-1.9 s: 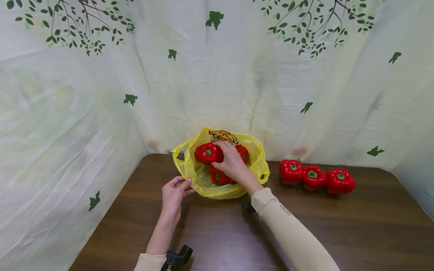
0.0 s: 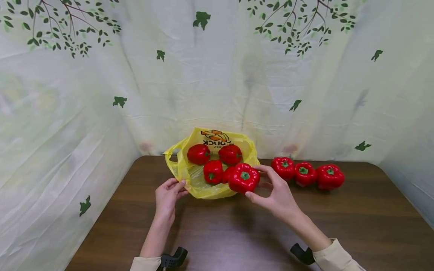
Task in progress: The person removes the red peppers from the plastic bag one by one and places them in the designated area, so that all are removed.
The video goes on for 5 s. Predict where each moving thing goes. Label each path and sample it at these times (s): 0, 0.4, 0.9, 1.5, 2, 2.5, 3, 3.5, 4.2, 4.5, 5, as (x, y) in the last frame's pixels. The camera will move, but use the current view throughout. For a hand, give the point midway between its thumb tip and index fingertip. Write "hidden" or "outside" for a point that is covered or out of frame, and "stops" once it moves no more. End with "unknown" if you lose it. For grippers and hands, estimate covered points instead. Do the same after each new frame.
red bell pepper: (243, 178) (269, 183) (305, 185) (352, 193) (370, 188) (362, 185) (357, 180) stops
right hand: (243, 181) (269, 184) (307, 186) (355, 192) (374, 190) (366, 186) (357, 180) (355, 179) (347, 173) (319, 174) (278, 175)

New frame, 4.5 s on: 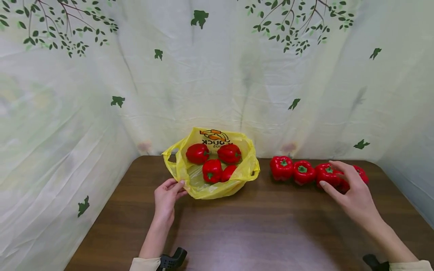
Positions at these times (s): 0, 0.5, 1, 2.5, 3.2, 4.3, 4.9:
right hand: (318, 173) (277, 174) (243, 177) (206, 170) (201, 172) (200, 170) (203, 166)

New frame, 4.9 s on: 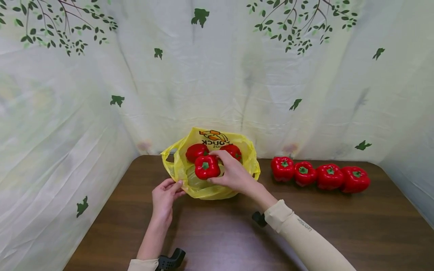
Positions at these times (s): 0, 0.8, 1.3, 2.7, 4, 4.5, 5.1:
red bell pepper: (207, 167) (221, 169) (242, 171) (323, 194) (322, 195) (300, 194) (290, 190)
right hand: (203, 167) (217, 170) (238, 172) (317, 194) (319, 193) (296, 191) (287, 188)

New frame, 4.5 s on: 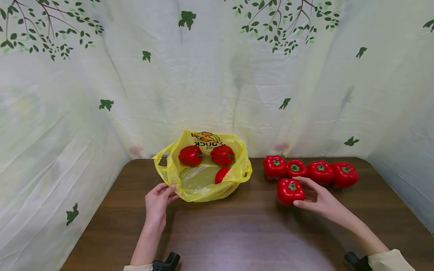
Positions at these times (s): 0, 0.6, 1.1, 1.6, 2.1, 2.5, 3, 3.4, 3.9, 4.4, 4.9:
red bell pepper: (291, 192) (282, 188) (281, 185) stops
red bell pepper: (223, 175) (223, 175) (223, 175) (223, 175) (223, 175) (223, 175) (223, 175) (222, 175) (220, 177) (217, 175) (216, 171)
right hand: (287, 188) (279, 186) (278, 183) (285, 183) (276, 174) (235, 170) (213, 167) (213, 174) (209, 177) (205, 171) (208, 163)

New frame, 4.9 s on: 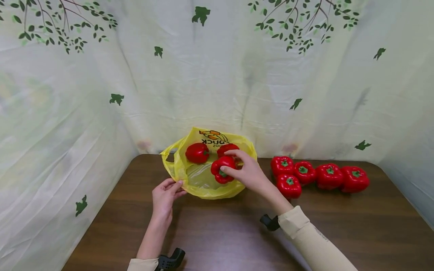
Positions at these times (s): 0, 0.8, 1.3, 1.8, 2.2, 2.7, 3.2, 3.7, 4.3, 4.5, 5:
red bell pepper: (224, 169) (274, 173) (320, 186) (322, 203) (325, 204) (325, 204) (318, 196) (315, 194) stops
right hand: (216, 161) (272, 161) (319, 173) (318, 189) (324, 192) (320, 202) (312, 194) (309, 193) (315, 183) (300, 180) (250, 183)

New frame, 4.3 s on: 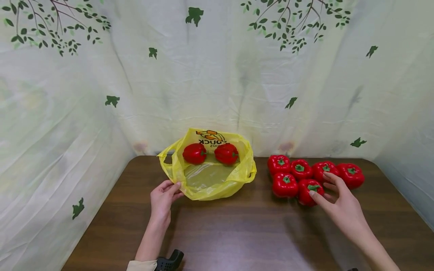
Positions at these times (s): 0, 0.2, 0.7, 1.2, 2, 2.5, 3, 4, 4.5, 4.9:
red bell pepper: (227, 154) (227, 154) (227, 154) (227, 154) (224, 153) (216, 155) (213, 157) (212, 160) (211, 163) (210, 169)
right hand: (310, 181) (295, 178) (246, 182) (217, 171) (216, 159) (209, 166) (207, 162) (202, 167) (202, 167) (204, 170)

